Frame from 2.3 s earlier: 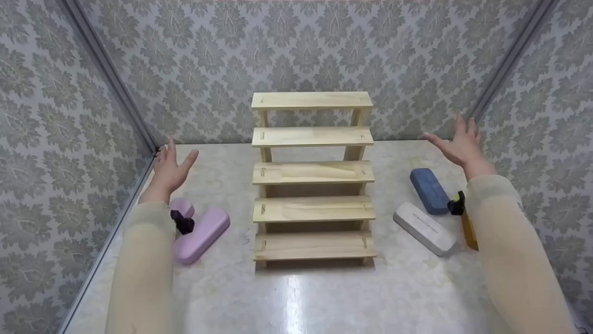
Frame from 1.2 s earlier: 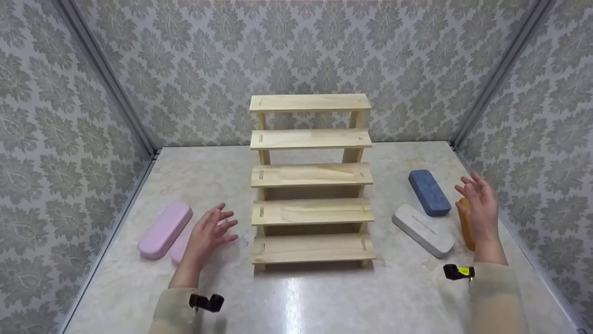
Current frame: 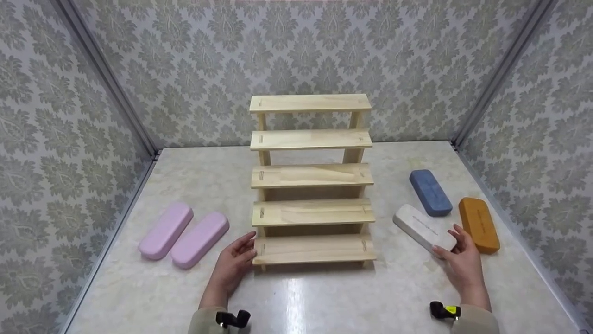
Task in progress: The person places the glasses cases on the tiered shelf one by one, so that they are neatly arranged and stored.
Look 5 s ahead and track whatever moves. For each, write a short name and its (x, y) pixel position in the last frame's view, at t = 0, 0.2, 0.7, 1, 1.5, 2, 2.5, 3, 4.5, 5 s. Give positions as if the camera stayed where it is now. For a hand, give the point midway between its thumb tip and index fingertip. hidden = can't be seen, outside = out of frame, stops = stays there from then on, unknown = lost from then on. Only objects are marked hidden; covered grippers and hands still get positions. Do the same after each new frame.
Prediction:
white glasses case: (424, 230) (425, 230) (425, 230) (427, 229) (431, 228) (438, 200) (432, 155) (411, 118) (322, 91) (315, 94)
right hand: (437, 232) (434, 235) (434, 237) (436, 235) (445, 231) (453, 205) (452, 160) (431, 121) (340, 85) (333, 88)

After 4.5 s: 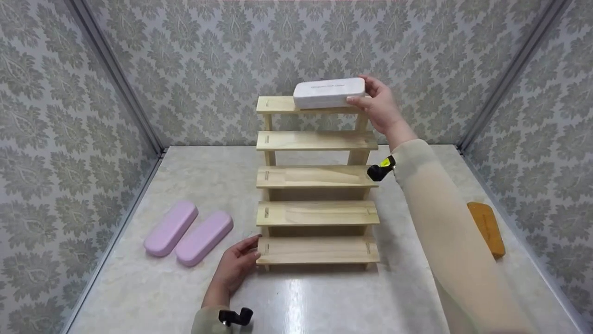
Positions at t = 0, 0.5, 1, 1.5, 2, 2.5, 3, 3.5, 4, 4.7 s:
right hand: (347, 87) (340, 90) (339, 92) (339, 94) (338, 95) (346, 95) (361, 99) (377, 121) (404, 149) (442, 179)

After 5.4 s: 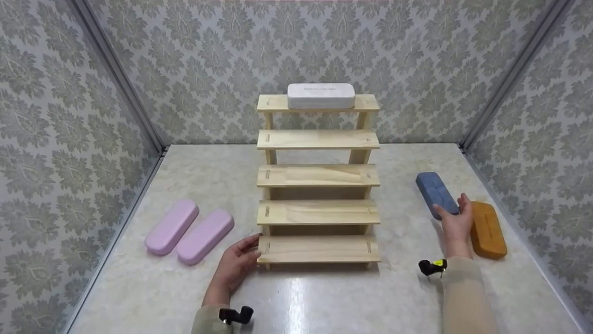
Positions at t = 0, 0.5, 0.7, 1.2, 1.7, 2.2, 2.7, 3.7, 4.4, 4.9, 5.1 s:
blue glasses case: (436, 194) (437, 193) (437, 194) (438, 194) (443, 195) (447, 184) (450, 169) (442, 148) (398, 139) (366, 134) (356, 133)
right hand: (445, 197) (440, 202) (440, 204) (440, 202) (448, 197) (454, 191) (458, 178) (456, 159) (418, 145) (385, 136) (375, 132)

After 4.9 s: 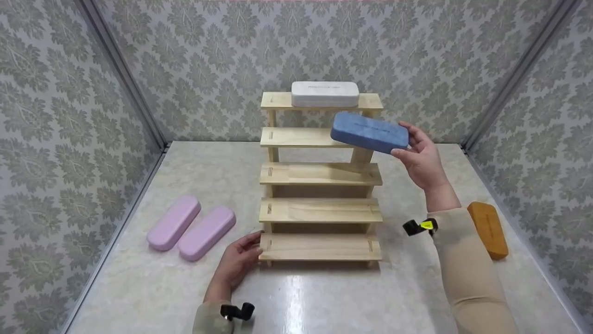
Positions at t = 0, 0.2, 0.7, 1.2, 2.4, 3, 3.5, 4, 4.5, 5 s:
blue glasses case: (370, 133) (360, 131) (335, 129) (326, 130) stops
right hand: (389, 135) (379, 131) (354, 127) (344, 125) (347, 129) (358, 130) (375, 138) (396, 150) (423, 166) (445, 183)

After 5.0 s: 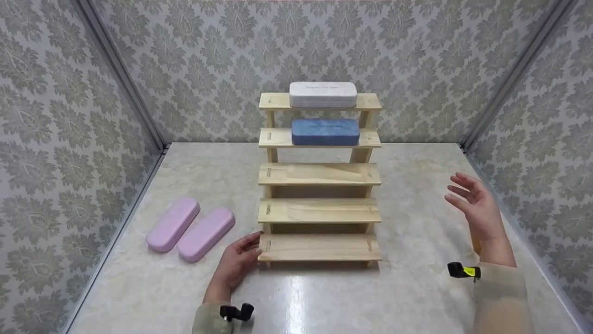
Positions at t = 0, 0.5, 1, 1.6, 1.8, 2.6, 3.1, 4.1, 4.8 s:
orange glasses case: (477, 240) (477, 240) (477, 240) (486, 228) (487, 229) (486, 227) (489, 230) (496, 228) (488, 208)
right hand: (443, 182) (470, 201) (486, 220) (489, 235) (488, 237) (485, 240) (491, 240) (501, 235) (504, 219)

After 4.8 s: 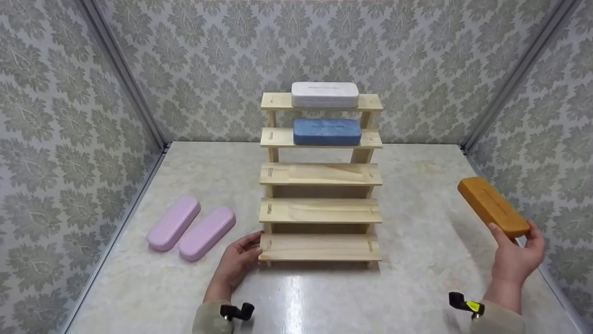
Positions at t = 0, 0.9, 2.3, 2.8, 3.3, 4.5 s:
orange glasses case: (493, 208) (470, 188) (380, 162) (349, 163) (332, 167) (326, 168)
right hand: (504, 220) (484, 200) (400, 165) (369, 162) (350, 162) (343, 164)

